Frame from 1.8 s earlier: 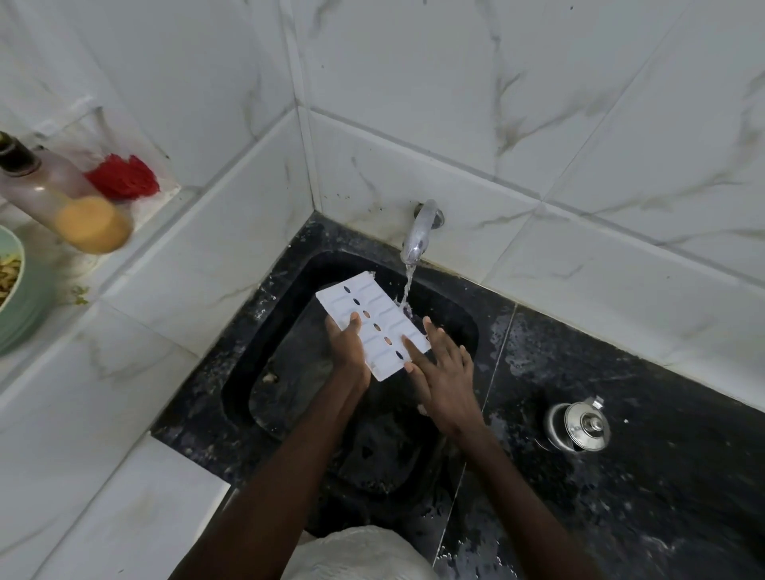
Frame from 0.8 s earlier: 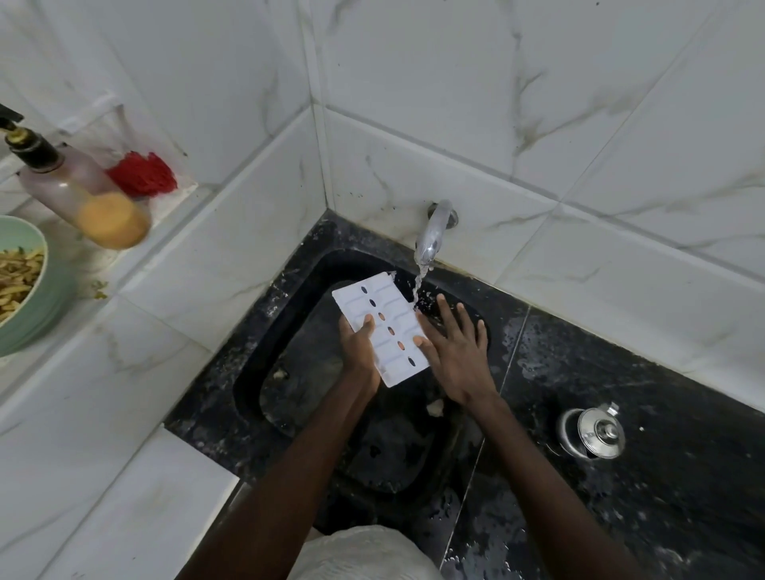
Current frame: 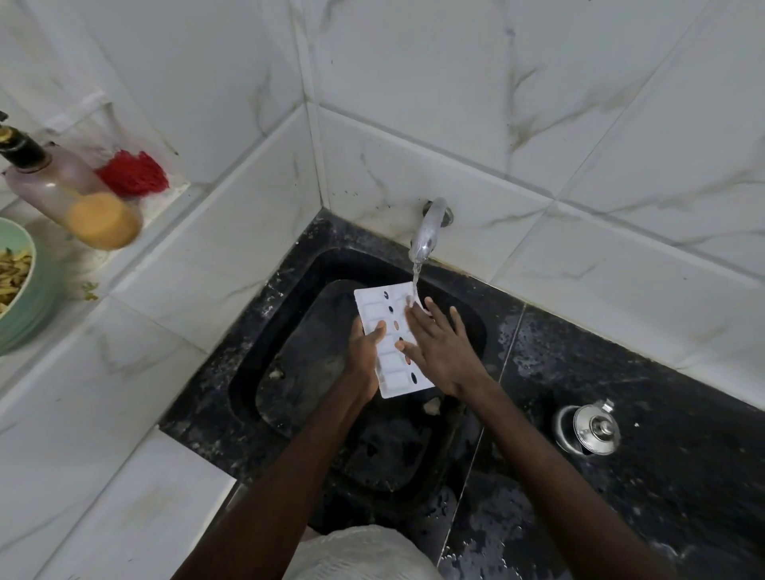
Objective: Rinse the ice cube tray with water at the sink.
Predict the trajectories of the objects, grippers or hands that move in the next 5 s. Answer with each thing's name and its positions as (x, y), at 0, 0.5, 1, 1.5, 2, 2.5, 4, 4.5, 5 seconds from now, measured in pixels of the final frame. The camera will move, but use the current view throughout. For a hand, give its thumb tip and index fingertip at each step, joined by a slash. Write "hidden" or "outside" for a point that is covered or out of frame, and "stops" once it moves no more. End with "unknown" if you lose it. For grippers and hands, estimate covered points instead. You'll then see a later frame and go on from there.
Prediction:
white ice cube tray: (396, 338) (409, 343) (410, 353) (359, 324) (370, 313) (374, 355) (369, 329) (374, 332) (376, 334)
left hand: (386, 326)/(382, 314) (394, 326)/(389, 315) (393, 335)/(393, 324) (364, 312)/(361, 315) (308, 294)/(346, 304) (371, 347)/(378, 343) (363, 319)/(361, 311) (370, 321)/(365, 311) (370, 321)/(364, 312)
right hand: (403, 340)/(411, 306) (410, 325)/(420, 292) (403, 335)/(410, 307) (373, 367)/(387, 340) (416, 344)/(406, 319) (408, 324)/(405, 300) (402, 314)/(403, 302) (409, 320)/(402, 304) (413, 323)/(404, 308)

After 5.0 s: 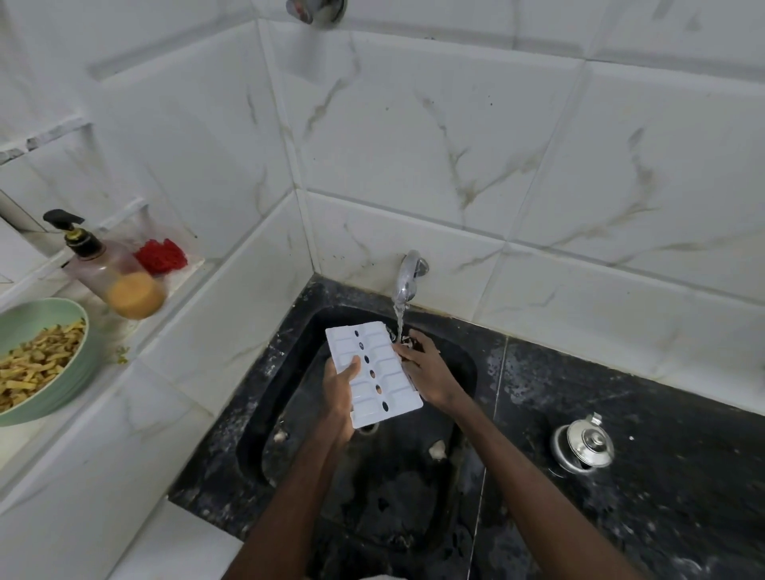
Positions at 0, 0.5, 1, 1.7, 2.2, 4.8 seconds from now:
white ice cube tray: (372, 373) (361, 371) (366, 364) (366, 366) (407, 381) (370, 434)
left hand: (364, 360)/(359, 354) (352, 361)/(345, 359) (353, 356)/(343, 356) (358, 360)/(346, 363) (393, 368)/(388, 364) (370, 425)/(334, 431)
right hand: (404, 358)/(394, 347) (404, 377)/(397, 368) (412, 385)/(416, 365) (410, 378)/(418, 359) (391, 349)/(392, 323) (413, 421)/(407, 437)

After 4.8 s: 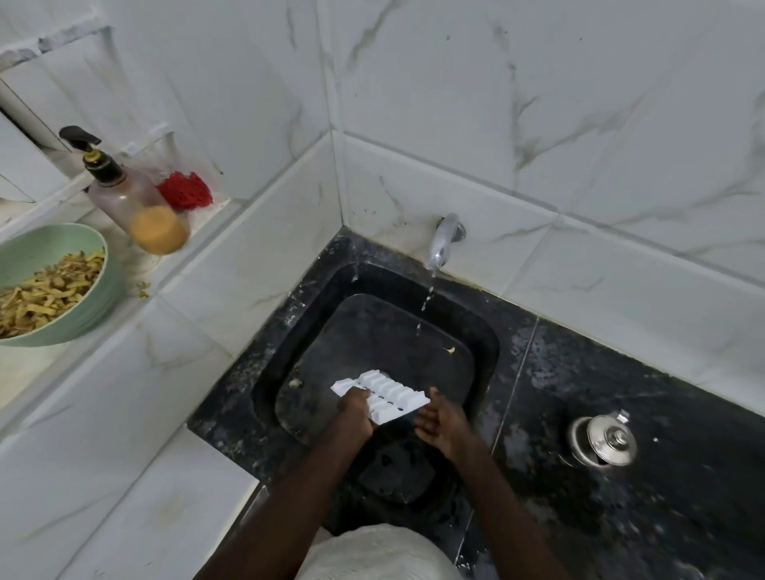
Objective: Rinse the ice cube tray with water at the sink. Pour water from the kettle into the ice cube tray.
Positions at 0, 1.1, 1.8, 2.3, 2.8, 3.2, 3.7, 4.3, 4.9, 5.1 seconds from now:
white ice cube tray: (381, 396) (428, 450) (492, 485) (518, 497) (534, 512) (529, 512) (540, 525) stops
small steel kettle: (604, 440) (604, 440) (604, 440) (604, 440) (604, 440) (604, 440) (604, 440) (599, 442) (624, 492) (630, 500)
right hand: (426, 391)/(418, 404) (457, 470)/(446, 441) (539, 536)/(518, 511) (565, 562)/(543, 537) outside/(559, 559) outside/(562, 566) (658, 505)/(653, 491) (605, 422)/(610, 424) (627, 487)/(631, 475) (632, 502)/(637, 489)

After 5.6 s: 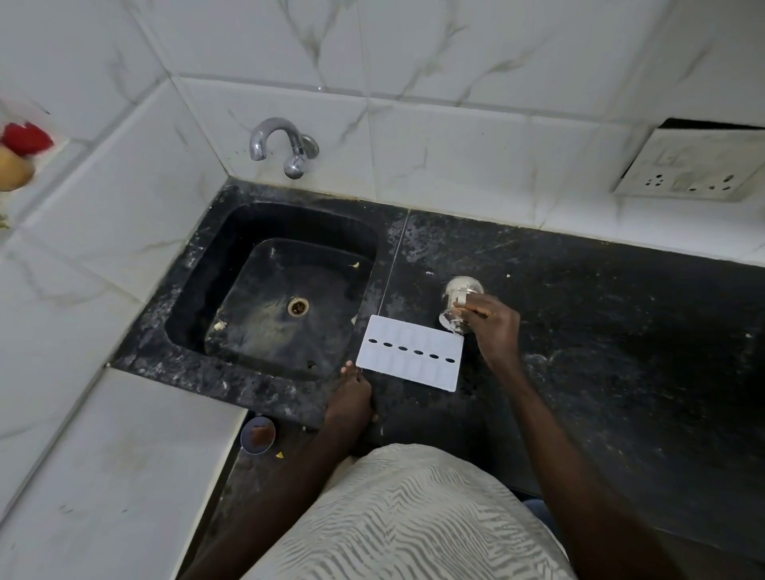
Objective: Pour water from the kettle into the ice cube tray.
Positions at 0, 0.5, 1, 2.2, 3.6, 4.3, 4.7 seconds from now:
small steel kettle: (461, 304) (460, 305) (448, 305) (441, 302) (419, 297) (405, 292) (404, 291)
right hand: (459, 314)/(463, 302) (460, 313)/(463, 300) (450, 306)/(453, 297) (442, 302)/(445, 292) (421, 295)/(423, 287) (403, 297)/(404, 288) (404, 296)/(406, 287)

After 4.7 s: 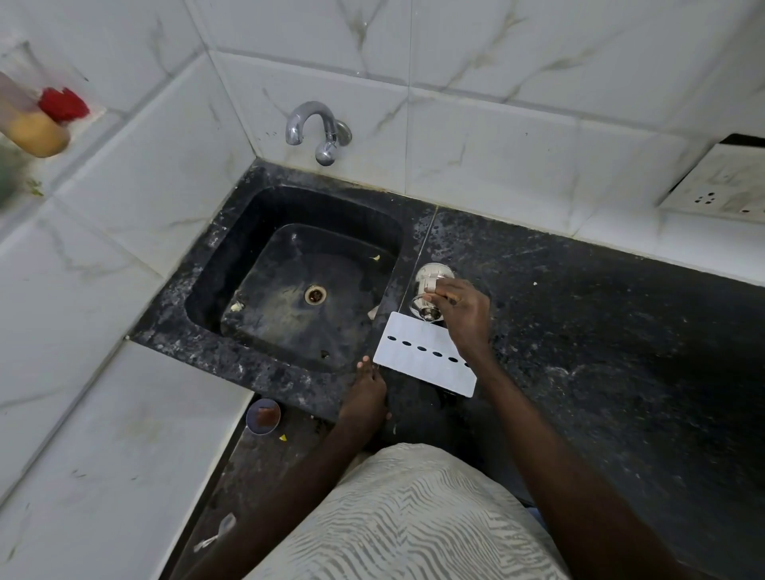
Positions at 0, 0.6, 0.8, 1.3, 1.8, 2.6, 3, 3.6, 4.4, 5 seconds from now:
small steel kettle: (432, 292) (420, 291) (416, 289) (415, 288) (416, 287) (398, 282) (399, 280) (405, 278) (462, 313) (478, 339)
right hand: (430, 297)/(434, 289) (420, 293)/(422, 283) (415, 294)/(418, 283) (413, 294)/(417, 284) (415, 292)/(420, 281) (398, 290)/(401, 280) (397, 288)/(401, 279) (404, 283)/(409, 273) (465, 314)/(469, 305) (479, 351)/(482, 341)

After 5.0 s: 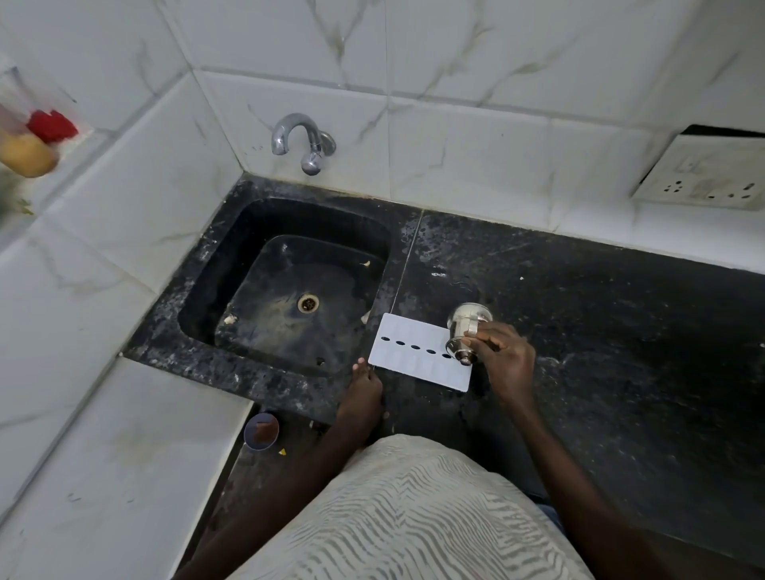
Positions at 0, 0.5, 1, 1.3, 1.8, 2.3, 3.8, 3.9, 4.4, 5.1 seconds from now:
small steel kettle: (469, 331) (469, 332) (463, 333) (455, 330) (453, 327) (446, 329) (419, 326) (414, 325) (409, 324) (406, 321)
right hand: (470, 343)/(473, 333) (472, 343)/(476, 333) (466, 338)/(470, 327) (458, 339)/(462, 328) (457, 338)/(461, 327) (450, 331)/(454, 321) (421, 332)/(422, 323) (417, 331)/(418, 322) (413, 333)/(412, 328) (409, 325)/(410, 319)

